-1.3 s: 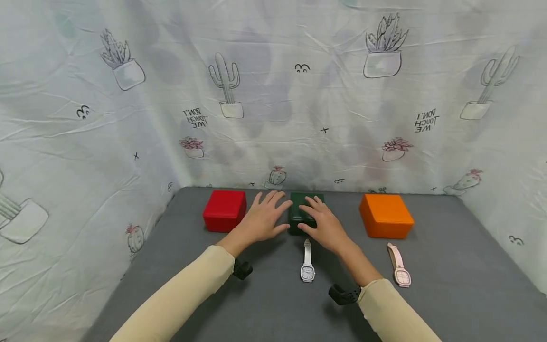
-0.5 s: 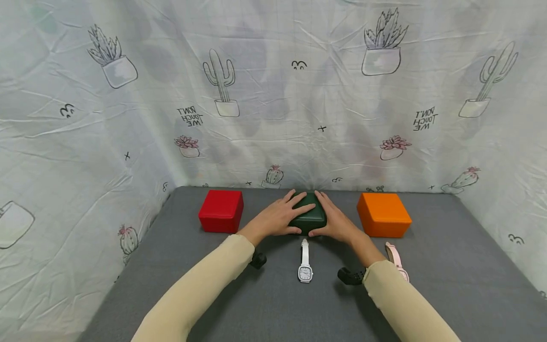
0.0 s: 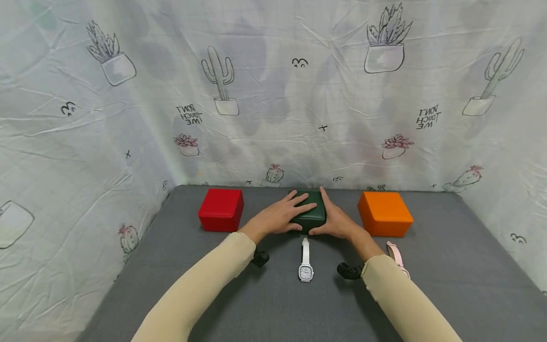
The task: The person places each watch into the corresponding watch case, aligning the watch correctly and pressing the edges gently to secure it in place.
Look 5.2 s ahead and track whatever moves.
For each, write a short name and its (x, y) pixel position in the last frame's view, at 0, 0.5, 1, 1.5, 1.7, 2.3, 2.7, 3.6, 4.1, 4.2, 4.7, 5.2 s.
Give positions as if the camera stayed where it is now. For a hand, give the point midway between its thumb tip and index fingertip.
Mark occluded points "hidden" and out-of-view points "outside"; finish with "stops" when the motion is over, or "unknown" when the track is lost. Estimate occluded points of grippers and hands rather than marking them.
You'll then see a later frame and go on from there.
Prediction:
left hand: (307, 219) (307, 220) (309, 220) (309, 210) (309, 208) (311, 203) (311, 199) (317, 200) (317, 196) (317, 196) (314, 201) (309, 209)

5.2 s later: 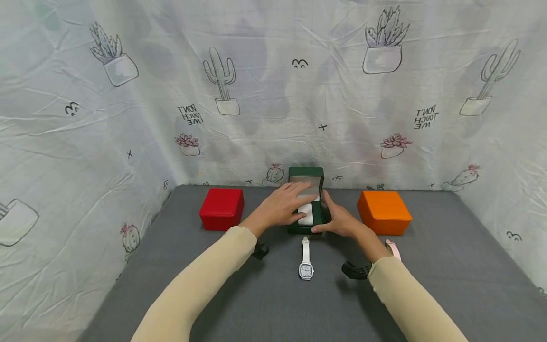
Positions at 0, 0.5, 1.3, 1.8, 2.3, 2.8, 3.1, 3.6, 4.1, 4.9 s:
white wristwatch: (306, 266) (306, 266) (306, 266) (306, 266) (306, 266) (306, 266) (306, 266) (306, 266) (304, 265) (317, 251)
left hand: (309, 208) (304, 216) (307, 218) (307, 215) (305, 212) (301, 220) stops
right hand: (317, 209) (312, 212) (309, 215) (311, 213) (311, 213) (310, 215) (310, 226) (305, 254) (300, 270) (315, 257)

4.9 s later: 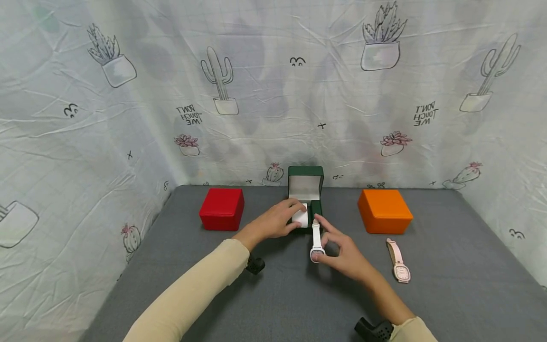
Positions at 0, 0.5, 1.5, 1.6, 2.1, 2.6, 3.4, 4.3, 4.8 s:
white wristwatch: (317, 250) (321, 230) (324, 221) (325, 220) (328, 217) (329, 217) (327, 215) stops
white watch cushion: (300, 217) (300, 216) (305, 217) (307, 216) (316, 217) (318, 218) stops
left hand: (301, 220) (302, 220) (306, 219) (308, 219) (314, 220) (317, 221) stops
right hand: (315, 256) (319, 234) (323, 215) (323, 213) (325, 210) (328, 210) (329, 205) (326, 212) (324, 212)

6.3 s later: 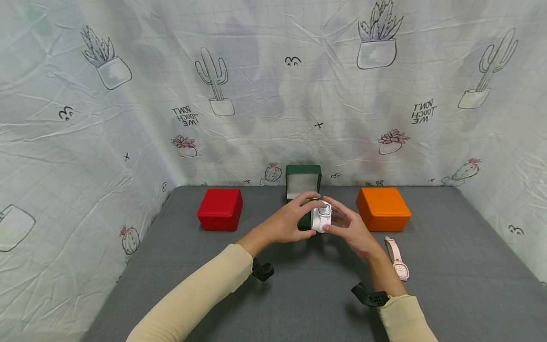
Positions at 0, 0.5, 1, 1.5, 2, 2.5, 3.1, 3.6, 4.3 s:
white wristwatch: (324, 213) (318, 212) (309, 207) (306, 207) (304, 208) stops
white watch cushion: (320, 219) (315, 218) (307, 213) stops
left hand: (319, 220) (314, 222) (307, 216) stops
right hand: (323, 212) (318, 212) (313, 211) (308, 211) (307, 210) (313, 214) (313, 215) unknown

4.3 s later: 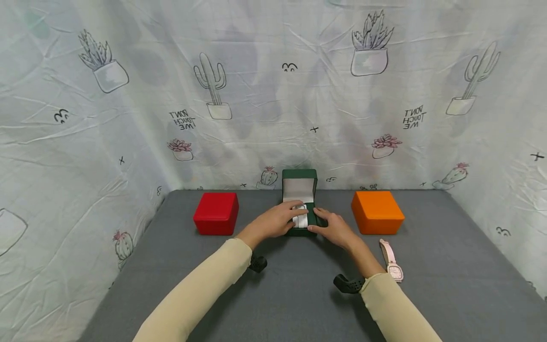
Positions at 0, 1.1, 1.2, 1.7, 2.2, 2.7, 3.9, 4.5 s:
left hand: (300, 219) (297, 193) (298, 187) (298, 184) (296, 182) (297, 191) (297, 205) (298, 216)

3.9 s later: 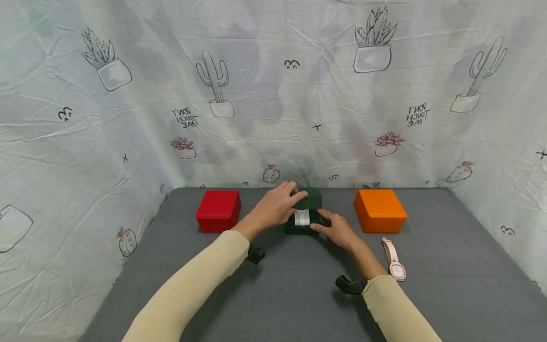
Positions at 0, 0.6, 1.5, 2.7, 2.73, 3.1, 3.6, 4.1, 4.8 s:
left hand: (299, 204) (300, 214) (300, 221) (309, 220) (309, 220) (318, 218) (333, 213) (350, 217) (368, 216)
right hand: (312, 217) (312, 217) (312, 212) (317, 214) (318, 214) (328, 211) (357, 212) (384, 215) (392, 216)

